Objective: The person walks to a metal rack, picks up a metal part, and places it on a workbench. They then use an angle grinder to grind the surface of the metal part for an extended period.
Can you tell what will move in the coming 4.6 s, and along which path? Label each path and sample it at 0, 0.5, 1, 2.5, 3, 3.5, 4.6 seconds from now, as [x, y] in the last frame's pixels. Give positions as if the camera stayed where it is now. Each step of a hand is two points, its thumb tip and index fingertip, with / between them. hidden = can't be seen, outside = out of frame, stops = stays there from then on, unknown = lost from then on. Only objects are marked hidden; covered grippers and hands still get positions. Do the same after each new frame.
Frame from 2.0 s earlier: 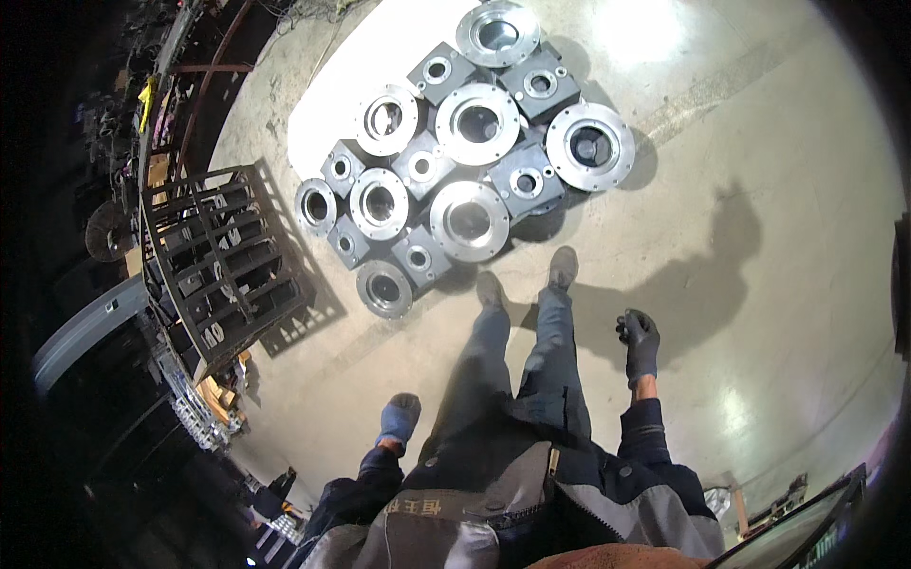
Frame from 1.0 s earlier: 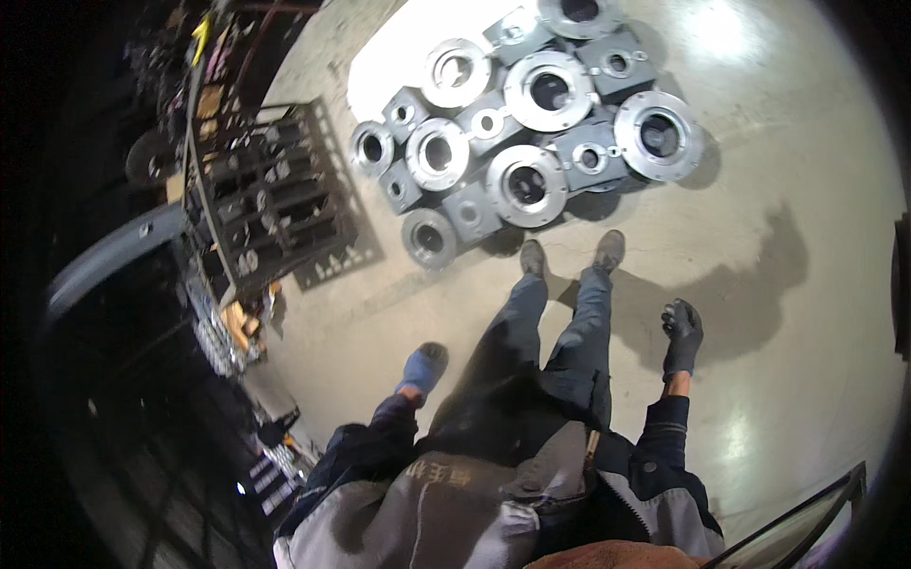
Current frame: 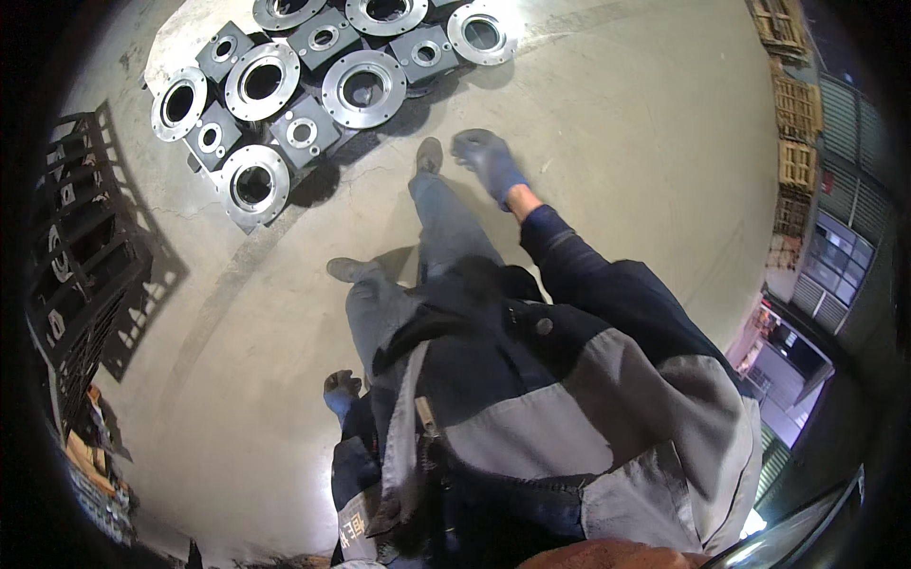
left hand: [345, 372]/[346, 375] [325, 418]/[327, 419] [348, 417]/[352, 417] [401, 364]/[396, 362] [455, 281]/[454, 288] [421, 225]/[418, 235] [431, 202]/[427, 208]
right hand: [454, 148]/[458, 141] [379, 229]/[383, 221] [411, 171]/[417, 168] [536, 122]/[534, 119] [595, 107]/[589, 110] [577, 126]/[570, 129] [578, 137]/[571, 140]

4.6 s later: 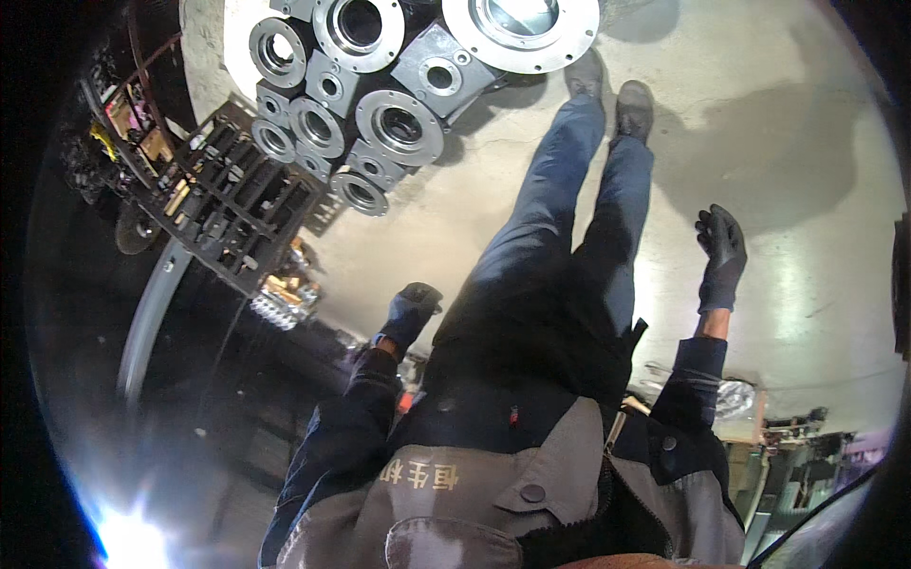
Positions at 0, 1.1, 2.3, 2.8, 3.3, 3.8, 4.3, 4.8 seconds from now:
left hand: [438, 298]/[438, 298] [535, 357]/[539, 356] [496, 359]/[498, 359] [523, 362]/[537, 361] [500, 368]/[509, 367] [489, 354]/[504, 352] [473, 342]/[484, 340] [469, 340]/[476, 336]
right hand: [716, 217]/[713, 207] [573, 237]/[582, 214] [511, 216]/[524, 199] [407, 186]/[424, 180] [373, 264]/[368, 257] [354, 265]/[356, 258] [322, 261]/[325, 256] [341, 263]/[343, 258]

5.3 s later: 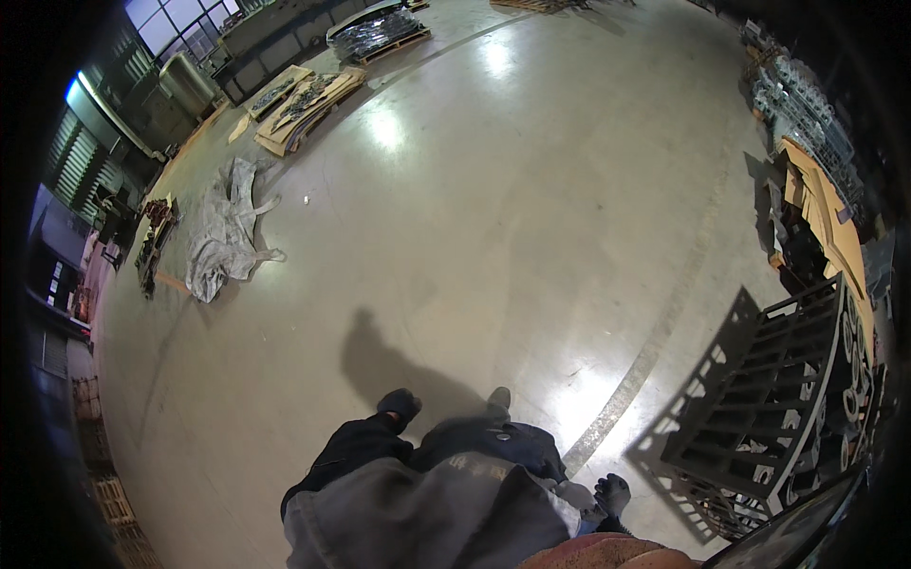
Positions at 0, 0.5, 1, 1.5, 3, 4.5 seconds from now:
left hand: [416, 402]/[411, 407] [421, 397]/[413, 400] [460, 405]/[452, 405] [478, 399]/[469, 399] [493, 374]/[483, 378] [520, 327]/[505, 326]
right hand: [610, 477]/[609, 475] [603, 465]/[604, 463] [659, 425]/[656, 428] [673, 408]/[671, 409] [667, 442]/[664, 442] [630, 468]/[627, 469]

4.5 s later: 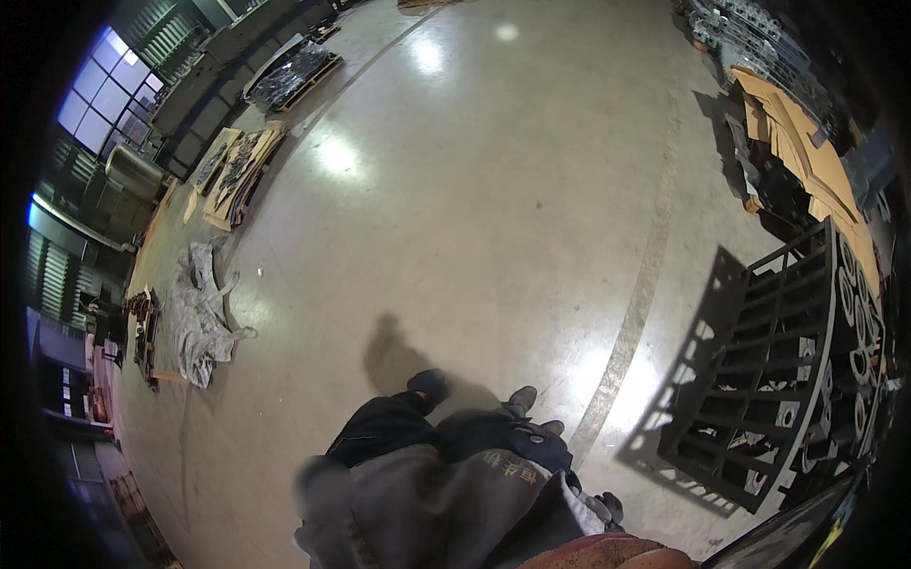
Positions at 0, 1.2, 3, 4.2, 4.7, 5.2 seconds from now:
left hand: [452, 385]/[440, 385] [452, 392]/[442, 390] [427, 385]/[423, 383] [739, 461]/[740, 455] [767, 552]/[771, 548] [783, 529]/[785, 526]
right hand: [603, 493]/[601, 495] [608, 492]/[607, 490] [583, 510]/[577, 513] outside outside outside

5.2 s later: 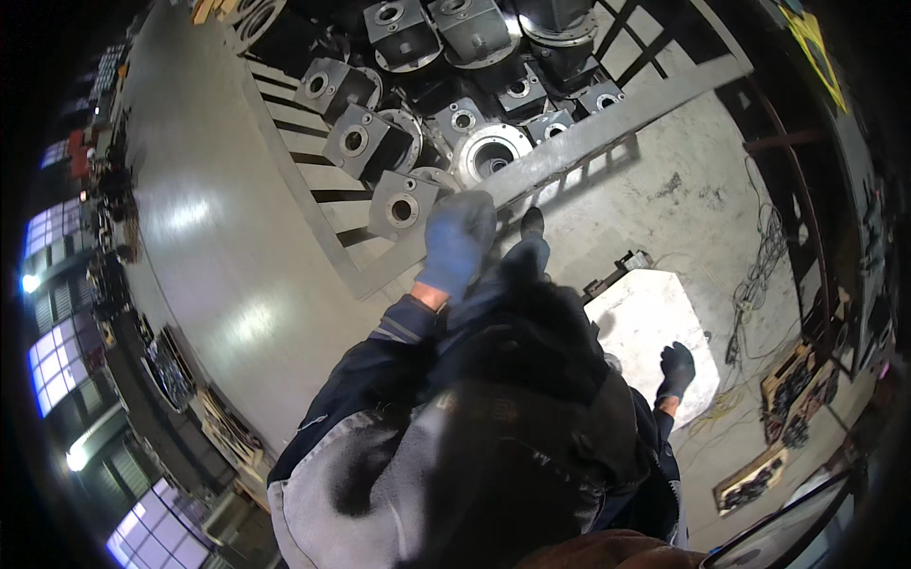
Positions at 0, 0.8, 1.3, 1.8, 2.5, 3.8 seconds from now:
gray metal gearbox housing with round flange: [492, 158] [492, 158] [492, 158] [489, 163] [496, 165] [528, 108]
left hand: [491, 212]/[490, 203] [434, 179]/[437, 184] [436, 184]/[438, 189] [439, 187]/[434, 192] [437, 189]/[435, 191] [432, 178]/[438, 191]
right hand: [675, 347]/[675, 340] [688, 60]/[684, 52] [538, 86]/[530, 78] [517, 171]/[500, 174] [522, 176]/[508, 176] [542, 120]/[539, 112]

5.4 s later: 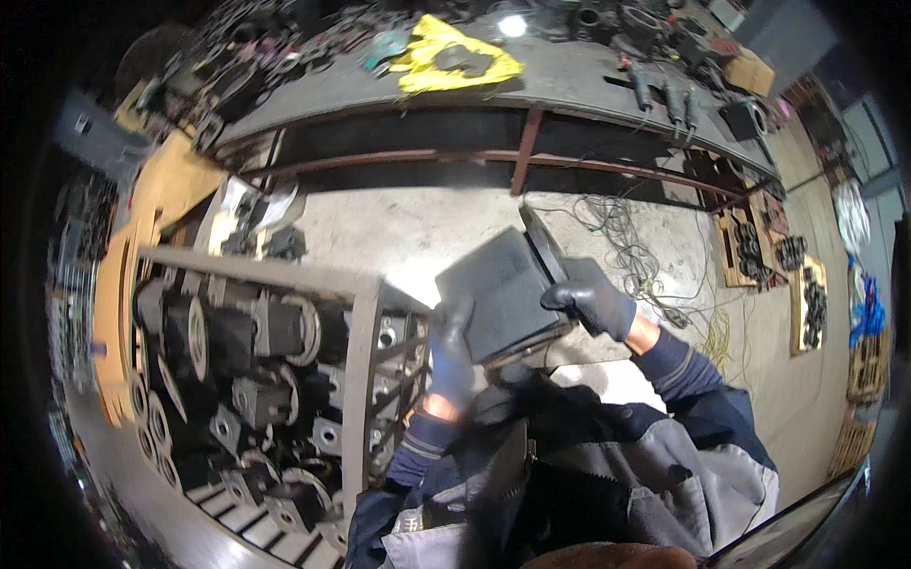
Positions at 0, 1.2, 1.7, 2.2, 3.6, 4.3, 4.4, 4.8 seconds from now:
gray metal gearbox housing with round flange: [505, 290] [588, 64] [586, 65] [584, 60] hidden hidden hidden hidden
left hand: [464, 301]/[466, 289] [562, 57]/[559, 66] [571, 71]/[565, 78] [542, 72]/[539, 73] [638, 314]/[641, 318] [625, 331]/[630, 335] [630, 315]/[633, 321] [629, 317]/[635, 316]
right hand: [552, 294]/[554, 297] [605, 65]/[606, 72] [576, 83]/[583, 84] [562, 73]/[571, 72] [504, 156]/[498, 157] [482, 219]/[489, 211] [472, 224]/[467, 220] [473, 261]/[463, 263]

